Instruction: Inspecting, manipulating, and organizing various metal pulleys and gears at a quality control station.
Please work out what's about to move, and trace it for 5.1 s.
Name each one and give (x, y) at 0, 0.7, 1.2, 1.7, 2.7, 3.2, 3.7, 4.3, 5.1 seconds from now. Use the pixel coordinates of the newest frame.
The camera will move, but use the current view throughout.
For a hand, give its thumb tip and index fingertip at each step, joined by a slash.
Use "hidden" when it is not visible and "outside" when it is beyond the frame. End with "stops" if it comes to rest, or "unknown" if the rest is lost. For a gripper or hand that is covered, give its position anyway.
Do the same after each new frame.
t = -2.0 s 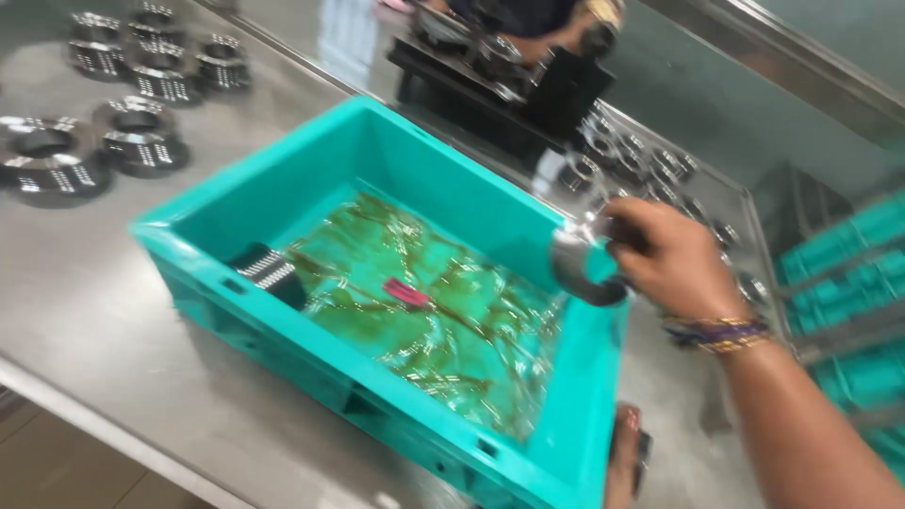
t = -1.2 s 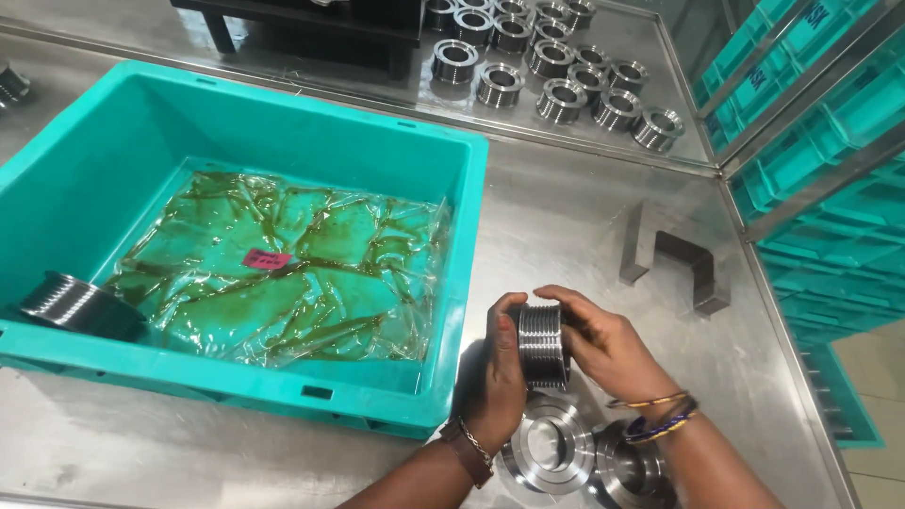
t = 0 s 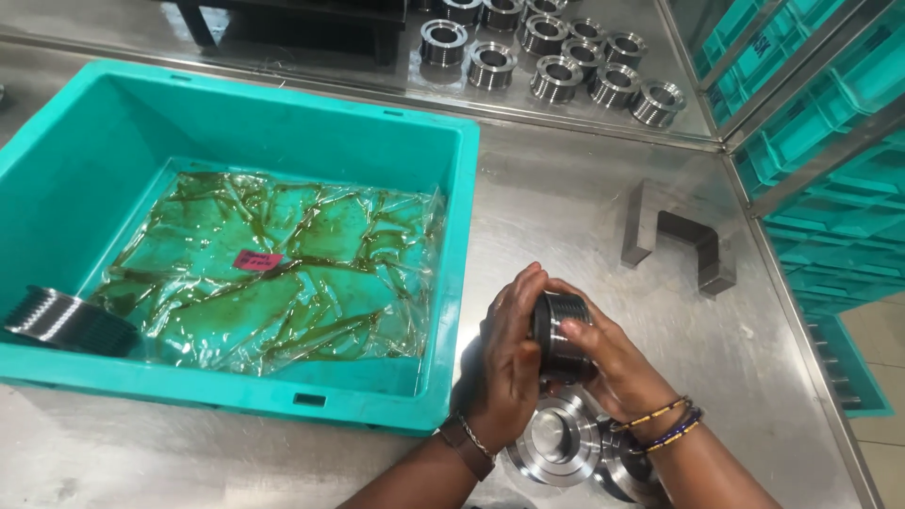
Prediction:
small grooved steel pulley: (567, 338) (547, 338) (649, 307) (667, 258) (545, 200) (543, 133) stops
small grooved steel pulley: (71, 324) (71, 324) (71, 324) (71, 324) (71, 324) (69, 299) (277, 244) (606, 299) (553, 333)
black round plug gauge: (539, 334) (514, 331) (515, 323) (520, 320) (533, 341) (541, 339) (549, 338) (528, 331) (522, 327)
left hand: (522, 338)/(529, 271) (511, 317)/(528, 282) (487, 293)/(513, 284) (492, 293)/(517, 280) (512, 307)/(525, 299) unknown
right hand: (562, 327)/(545, 286) (546, 375)/(559, 293) (646, 327)/(666, 277) (660, 281)/(670, 260) (559, 197)/(547, 186) (60, 328)/(24, 277) (213, 183)/(229, 173) (630, 284)/(613, 252) (559, 364)/(558, 273)

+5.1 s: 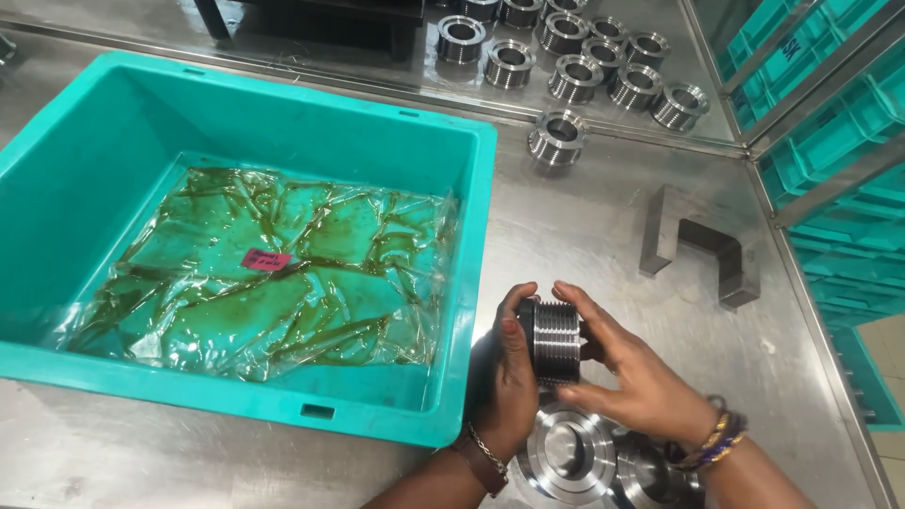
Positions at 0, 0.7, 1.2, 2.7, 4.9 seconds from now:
small grooved steel pulley: (557, 139) (557, 139) (557, 139) (557, 139) (510, 90)
small grooved steel pulley: (559, 342) (592, 348) (601, 343) (693, 259) hidden
black round plug gauge: (526, 336) (566, 340) (573, 331) (525, 337) hidden
left hand: (506, 320)/(532, 288) (544, 337)/(558, 275) (575, 338)/(581, 279) (491, 302)/(521, 290) unknown
right hand: (563, 376)/(565, 281) (595, 318)/(560, 310) (611, 312)/(570, 316) (675, 282)/(689, 263) (510, 120)/(537, 111)

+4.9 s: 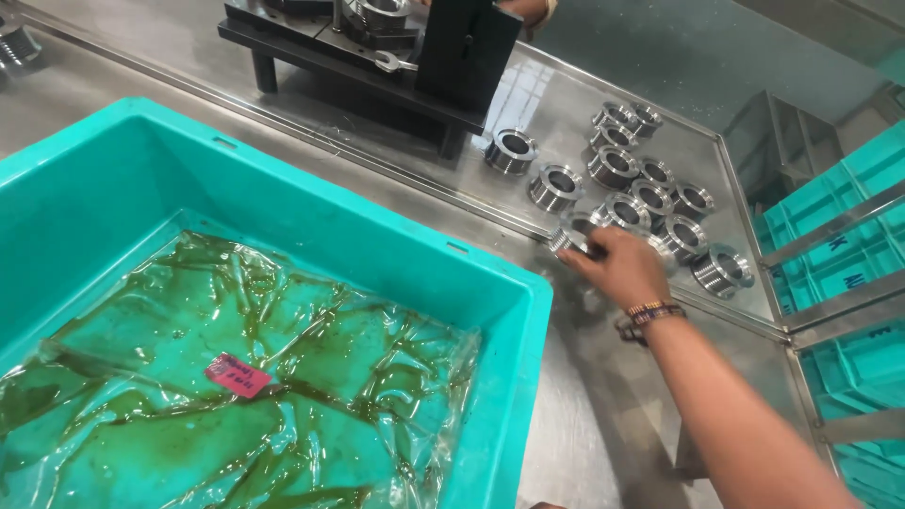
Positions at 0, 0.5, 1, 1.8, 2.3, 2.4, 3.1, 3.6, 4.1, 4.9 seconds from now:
small grooved steel pulley: (577, 238) (528, 184) (521, 177) (601, 248) (601, 248) (601, 248) hidden hidden hidden hidden
right hand: (564, 258)/(594, 253) (522, 203)/(550, 197) (549, 209)/(547, 185) outside outside outside outside outside outside outside

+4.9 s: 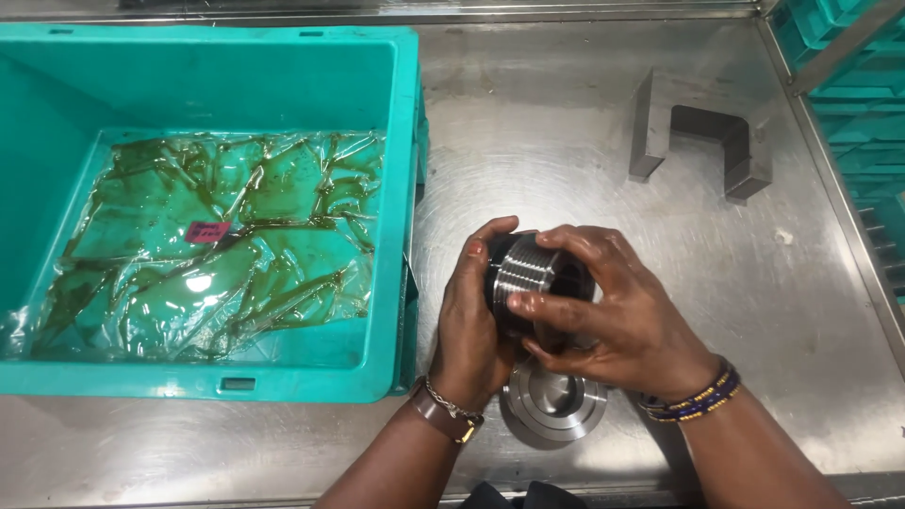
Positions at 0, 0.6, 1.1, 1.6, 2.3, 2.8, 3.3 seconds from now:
wide grooved steel pulley: (540, 286) (544, 269) (552, 233) stops
wide grooved steel pulley: (553, 397) (553, 397) (555, 394) (570, 292) (569, 299) (570, 343) (567, 358)
black round plug gauge: (501, 280) (478, 272) (480, 271) (527, 289) (541, 294) (475, 276) (497, 249)
left hand: (468, 243)/(510, 222) (432, 242)/(467, 213) (436, 248)/(469, 213) (499, 283)/(529, 228) (524, 309)/(533, 220) (427, 250)/(459, 212) (507, 243)/(468, 190)
right hand: (531, 354)/(517, 294) (545, 309)/(548, 241) (581, 450)/(524, 373) (565, 340)/(569, 249) (583, 293)/(557, 252) (559, 395)/(550, 308) (585, 426)/(540, 361)

